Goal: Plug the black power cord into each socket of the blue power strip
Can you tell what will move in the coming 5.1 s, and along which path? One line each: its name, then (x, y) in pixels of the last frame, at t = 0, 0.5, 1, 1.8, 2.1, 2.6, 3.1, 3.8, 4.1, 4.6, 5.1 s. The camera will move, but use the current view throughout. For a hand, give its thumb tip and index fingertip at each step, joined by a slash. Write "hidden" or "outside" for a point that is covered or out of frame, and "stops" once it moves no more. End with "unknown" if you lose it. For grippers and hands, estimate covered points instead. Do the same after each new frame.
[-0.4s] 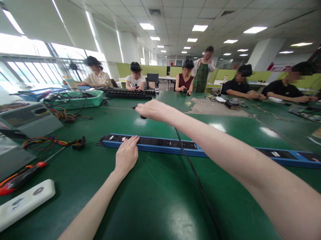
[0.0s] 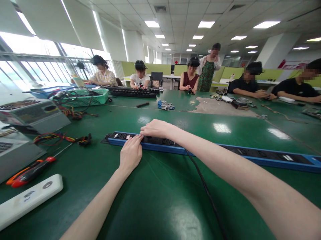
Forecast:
black power cord: (197, 169) (192, 168) (194, 170) (203, 194) (180, 137) (181, 140) (180, 137) (182, 138) (197, 173) (202, 177) (203, 178)
left hand: (140, 144)/(145, 136) (140, 144)/(145, 137) (141, 145)/(147, 137) (144, 145)/(148, 138) (145, 146)/(149, 138) (146, 146)/(150, 139) (146, 146)/(149, 137) (146, 146)/(150, 137) (147, 146)/(150, 136) (147, 147)/(150, 136) (149, 149)/(154, 138)
right hand: (146, 135)/(146, 136) (145, 136)/(145, 136) (145, 138)/(144, 138) (145, 137)/(145, 138) (145, 138)/(145, 138) (145, 137)/(144, 139) (147, 136)/(146, 137) (148, 135)/(148, 135) (156, 131)/(156, 132) (158, 136)/(156, 137) (156, 139)/(156, 140)

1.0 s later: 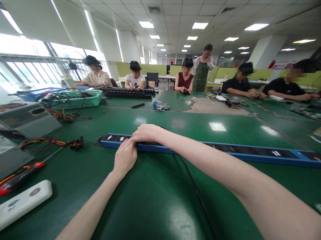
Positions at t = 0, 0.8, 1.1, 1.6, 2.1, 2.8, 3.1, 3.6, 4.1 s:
black power cord: (188, 169) (196, 192) (173, 137) (175, 140) (174, 137) (175, 138) (190, 172) (195, 176) (196, 176)
left hand: (135, 146)/(140, 138) (137, 146)/(142, 139) (138, 147)/(142, 139) (140, 147)/(144, 140) (140, 147)/(143, 138) (140, 147)/(144, 138) (140, 147)/(143, 137) (140, 148)/(143, 137) (143, 150)/(147, 139)
right hand: (138, 139)/(138, 139) (138, 138)/(139, 139) (138, 138)/(138, 139) (138, 138)/(138, 140) (140, 137)/(139, 138) (141, 136)/(141, 136) (149, 132)/(149, 133) (151, 136)/(150, 137) (149, 140)/(150, 140)

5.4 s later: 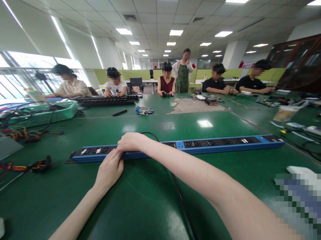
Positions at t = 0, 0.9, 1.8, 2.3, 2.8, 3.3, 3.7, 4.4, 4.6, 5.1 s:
black power cord: (176, 179) (174, 176) (192, 178) (181, 182) (160, 189) (160, 190) (161, 189) (161, 188) (167, 181) (199, 185)
left hand: (122, 160)/(128, 147) (122, 159)/(126, 146) (123, 160)/(128, 146) (141, 167)/(150, 152) (140, 167)/(150, 152) (147, 159)/(153, 146) (152, 151)/(156, 142) (154, 152)/(157, 144) stops
right hand: (124, 148)/(125, 148) (127, 145)/(126, 146) (172, 129)/(170, 123) (166, 132)/(168, 134) (155, 144)/(155, 142) (154, 144)/(154, 142) (154, 143)/(156, 142) (156, 142)/(157, 140) (162, 129)/(163, 128) (187, 138)/(189, 139)

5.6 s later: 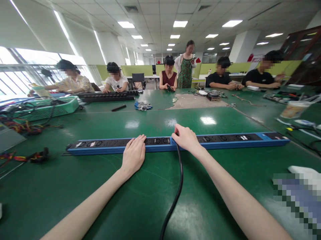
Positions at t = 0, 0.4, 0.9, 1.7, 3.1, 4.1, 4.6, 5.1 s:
black power cord: (181, 183) (179, 183) (176, 183) (181, 183) (182, 184) (204, 178) (219, 185) (218, 185)
left hand: (145, 146)/(148, 137) (145, 146)/(148, 137) (145, 146)/(149, 137) (145, 146)/(149, 137) (169, 149)/(173, 137) (172, 148)/(175, 137) stops
right hand: (175, 134)/(177, 134) (175, 135)/(177, 135) (174, 133)/(176, 135) (177, 134)/(179, 135) (174, 138)/(175, 136) (189, 121)/(192, 120) (208, 136)/(207, 133) (203, 137)/(203, 134)

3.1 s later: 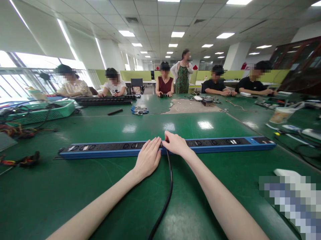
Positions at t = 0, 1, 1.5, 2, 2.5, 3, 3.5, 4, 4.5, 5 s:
black power cord: (171, 187) (188, 180) (206, 187) (205, 187) (201, 188) (202, 189) stops
right hand: (164, 142)/(166, 140) (177, 126)/(180, 125) (196, 140)/(196, 137) (193, 141)/(193, 138) (191, 141)/(194, 140) (190, 142)/(195, 144) stops

